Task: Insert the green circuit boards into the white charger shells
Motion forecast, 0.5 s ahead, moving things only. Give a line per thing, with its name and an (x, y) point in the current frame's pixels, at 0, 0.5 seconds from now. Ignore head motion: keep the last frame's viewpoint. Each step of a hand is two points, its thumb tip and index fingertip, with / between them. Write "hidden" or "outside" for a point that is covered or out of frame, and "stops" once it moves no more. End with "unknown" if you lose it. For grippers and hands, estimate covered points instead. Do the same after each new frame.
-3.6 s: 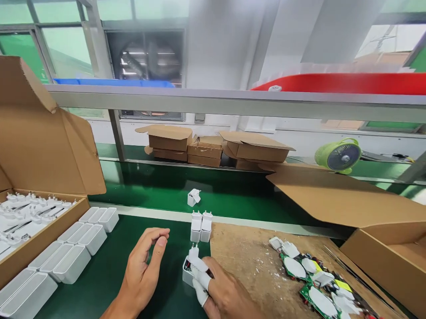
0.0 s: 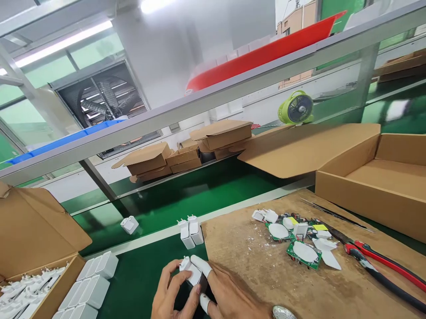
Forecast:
white charger shell with plug cap: (192, 273) (177, 243)
left hand: (191, 284)/(191, 276) (174, 244)/(175, 241)

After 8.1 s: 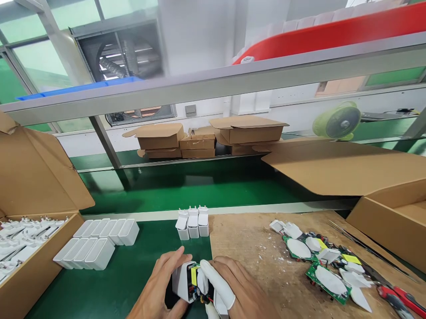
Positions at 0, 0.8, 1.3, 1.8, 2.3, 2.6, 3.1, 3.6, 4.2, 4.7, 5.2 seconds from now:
white charger shell: (183, 281) (182, 282) (187, 288) (192, 283) (193, 286) (197, 280) (194, 275) (191, 271) (194, 280) (194, 282) (191, 285)
left hand: (182, 285)/(183, 248) (180, 290)/(183, 249) (189, 301)/(188, 253) (182, 287)/(188, 250) (181, 283)/(179, 275) (195, 257)/(184, 265) (166, 241)/(173, 250) (165, 251)/(172, 250) (181, 269)/(187, 257) (181, 269)/(188, 258) (182, 279)/(183, 264)
right hand: (219, 304)/(196, 264) (227, 309)/(197, 267) (211, 308)/(196, 270) (212, 286)/(193, 272) (215, 290)/(190, 276) (224, 292)/(196, 253) (218, 281)/(194, 272) (213, 284)/(189, 276) (211, 290)/(193, 270) (210, 292)/(195, 280) (200, 310)/(198, 291)

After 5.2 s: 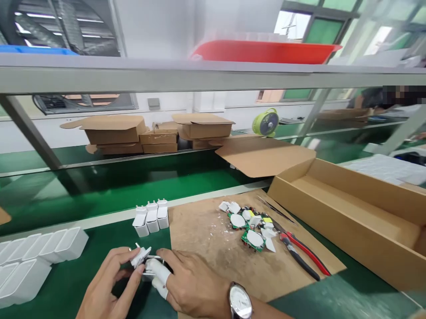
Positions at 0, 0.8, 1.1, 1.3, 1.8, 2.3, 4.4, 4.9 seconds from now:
white charger shell: (150, 270) (156, 266) (158, 265) (158, 263) (163, 262) (161, 263) (133, 226) (133, 226)
green circuit board with wired plug: hidden (249, 212) (249, 212) (249, 212) (249, 212) (249, 212) hidden (233, 220)
left hand: (140, 268)/(141, 253) (157, 280)/(140, 235) (159, 278)/(140, 241) (158, 277)/(140, 240) (151, 274)/(161, 248) (156, 275)/(160, 254) unknown
right hand: (159, 290)/(158, 273) (162, 263)/(156, 251) (165, 251)/(158, 257) (164, 248)/(156, 254) (167, 270)/(166, 248) (164, 281)/(163, 265) unknown

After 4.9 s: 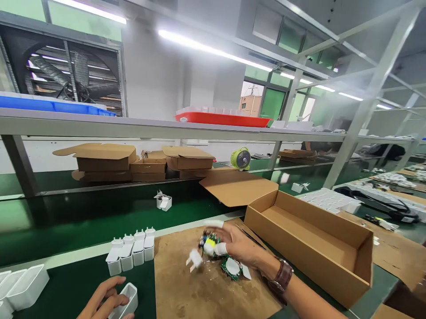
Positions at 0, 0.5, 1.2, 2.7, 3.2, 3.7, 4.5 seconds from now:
white charger shell: hidden hidden (118, 298) (114, 290) (118, 291) (121, 291) (124, 295)
green circuit board with wired plug: (210, 244) (163, 287) (150, 285) (136, 283) (138, 285) (139, 286) (138, 292)
right hand: (210, 250)/(200, 228) (163, 287)/(169, 281) (173, 313)/(155, 285) (158, 295)/(139, 266) (165, 300)/(140, 267) (165, 303)/(138, 269) (156, 306)/(135, 276)

